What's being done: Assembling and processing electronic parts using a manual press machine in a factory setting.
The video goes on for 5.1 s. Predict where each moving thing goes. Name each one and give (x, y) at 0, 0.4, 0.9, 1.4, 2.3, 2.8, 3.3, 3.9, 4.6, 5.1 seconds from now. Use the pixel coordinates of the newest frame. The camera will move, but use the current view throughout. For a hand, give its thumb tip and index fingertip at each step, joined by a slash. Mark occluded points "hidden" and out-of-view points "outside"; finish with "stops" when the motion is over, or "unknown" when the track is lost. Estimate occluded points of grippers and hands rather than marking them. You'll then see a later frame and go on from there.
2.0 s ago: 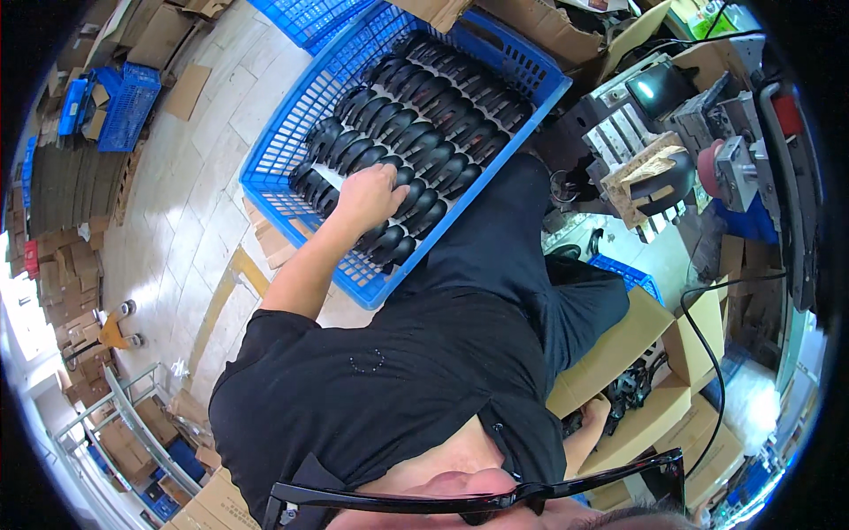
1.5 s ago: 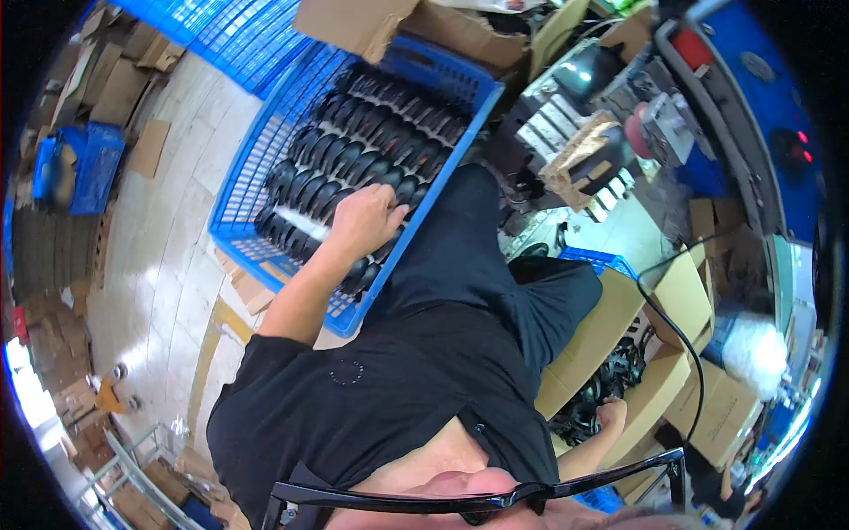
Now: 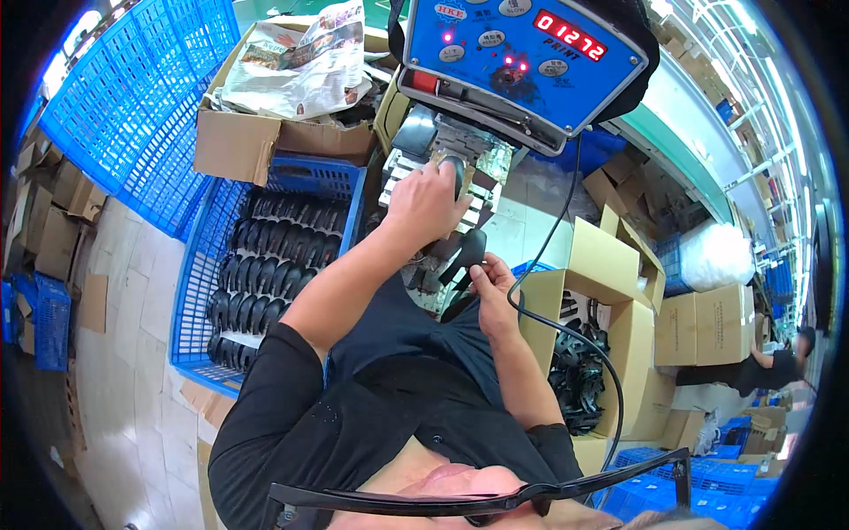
black curved plastic shell: (452, 176) (421, 180) (289, 278) (274, 360) stops
black curved plastic shell: (466, 254) (468, 204) (446, 188) (446, 188) (446, 188) (446, 188) (446, 188) (435, 169) (274, 307) (264, 355)
black curved plastic shell: hidden hidden hidden hidden hidden (459, 319) (449, 257) (476, 199) (446, 188) (446, 188)
left hand: (469, 200)/(446, 180) (434, 200)/(406, 196) (300, 286)/(282, 289) (281, 374)/(267, 363) (328, 318)/(314, 314) (434, 319)/(436, 282) (443, 251)/(435, 244) (445, 185)/(418, 183) (283, 316)/(267, 318) (270, 366)/(257, 359)
right hand: (470, 269)/(475, 256) (474, 216)/(478, 202) (494, 224)/(501, 207) (567, 335)/(568, 337) (581, 378)/(584, 366) (474, 332)/(467, 321) (451, 277)/(448, 268) (475, 216)/(486, 202) (504, 252)/(512, 235) (574, 357)/(581, 354)

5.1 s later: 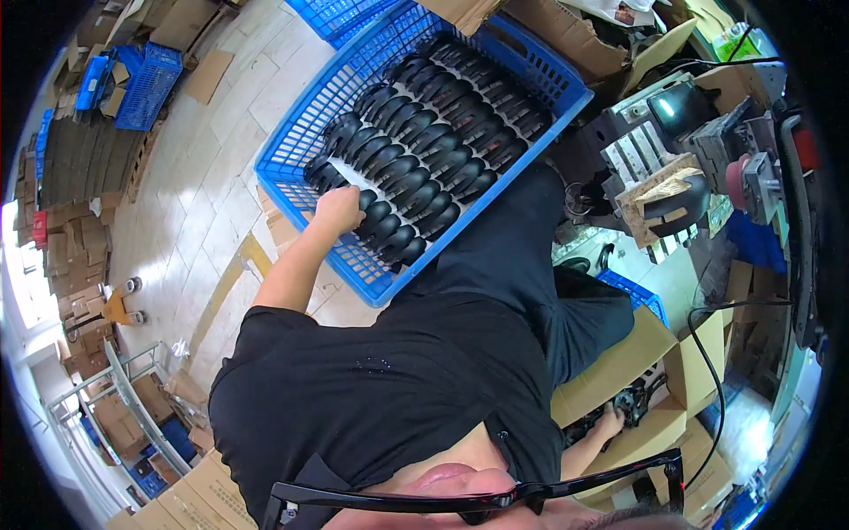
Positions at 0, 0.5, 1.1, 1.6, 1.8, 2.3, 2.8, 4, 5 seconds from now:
black curved plastic shell: (678, 203) (678, 203) (678, 203) (678, 203) (678, 203) (687, 202) (638, 141) (347, 190) hidden
black curved plastic shell: hidden hidden hidden (603, 422) (600, 440) (641, 353) (684, 228) (680, 202) (680, 202)
left hand: (363, 215)/(353, 202) (400, 193)/(386, 182) (458, 177)/(441, 169) (491, 190)/(477, 181) (524, 200)/(512, 190) (677, 232)/(673, 192) (637, 174)/(609, 150) (339, 199)/(336, 190) (451, 167)/(439, 159)
right hand: (610, 405)/(616, 406) (572, 397)/(576, 399) (583, 441)/(590, 440) (590, 437)/(595, 437) (591, 431)/(594, 430) (625, 363)/(634, 356) (672, 242)/(684, 232) (639, 384)/(650, 382) (560, 424)/(567, 421)

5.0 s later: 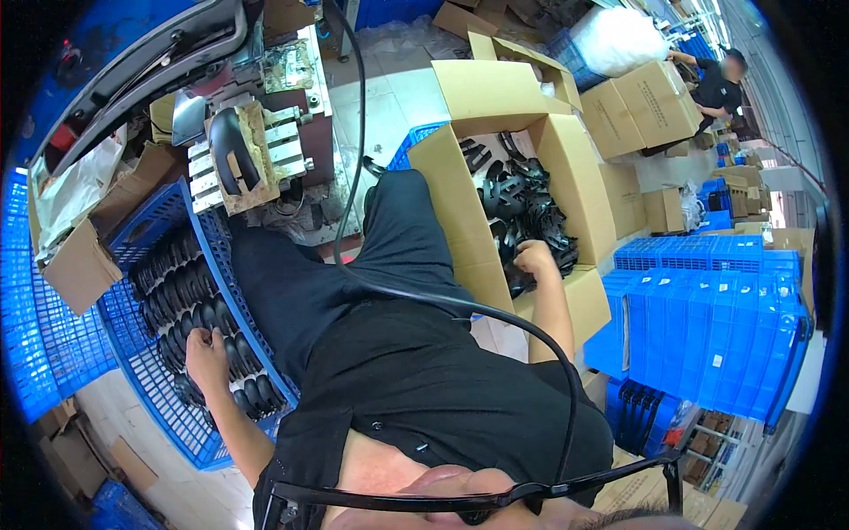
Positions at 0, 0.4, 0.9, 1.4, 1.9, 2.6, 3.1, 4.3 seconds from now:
black curved plastic shell: (233, 147) (233, 147) (230, 146) (190, 166) (176, 335) (224, 406) hidden hidden
black curved plastic shell: hidden (523, 231) (409, 168) (258, 147) (231, 152) stops
left hand: (215, 330)/(208, 337) (216, 318)/(208, 322) (239, 178)/(199, 167) (204, 181)/(184, 200) (187, 341)/(183, 354) (230, 416)/(223, 414) (223, 375)/(218, 381) (323, 276)/(313, 266)
right hand: (517, 259)/(518, 248) (531, 235)/(528, 222) (420, 178)/(419, 168) (280, 156)/(281, 123) (305, 136)/(306, 107) (506, 231)/(508, 219) (492, 236)/(492, 226) (339, 244)/(323, 198)

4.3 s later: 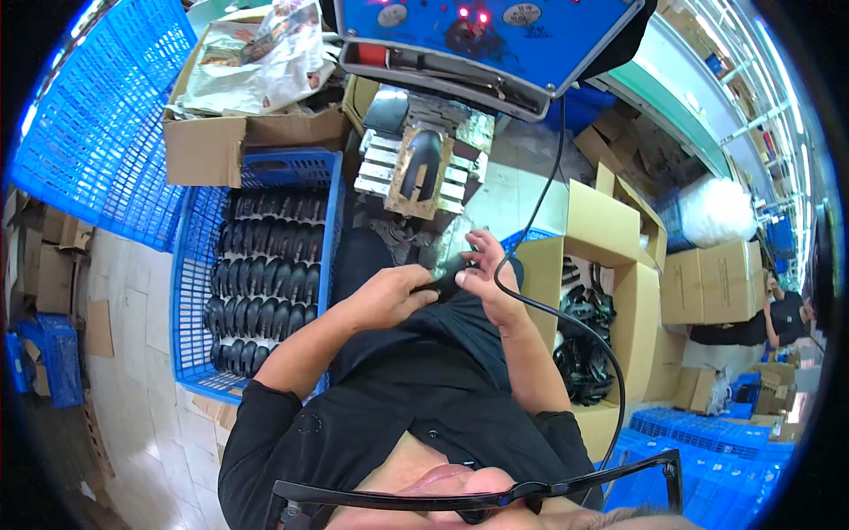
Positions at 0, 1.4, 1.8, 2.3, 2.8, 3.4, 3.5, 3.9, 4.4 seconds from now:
black curved plastic shell: (422, 163) (257, 262) (216, 342) (228, 344) (221, 353) hidden hidden hidden hidden
black curved plastic shell: (444, 274) (423, 168) (423, 168) (423, 168) (423, 168) (423, 168) (423, 168) (423, 168) (432, 145)
black curved plastic shell: hidden hidden hidden hidden hidden (531, 299) (465, 300) (426, 245) (468, 191)
left hand: (433, 298)/(428, 286) (270, 272)/(253, 275) (222, 352)/(211, 348) (230, 359)/(223, 352) (281, 325)/(271, 323) (417, 302)/(414, 267) (434, 307)/(438, 275) (416, 275)/(410, 265) (442, 159)/(415, 148)
right hand: (459, 282)/(464, 242) (499, 217)/(510, 193) (580, 321)/(585, 316) (551, 350)/(558, 342) (557, 343)/(565, 333) (536, 305)/(530, 284) (486, 310)/(477, 291) (436, 263)/(446, 223) (475, 195)/(487, 167)

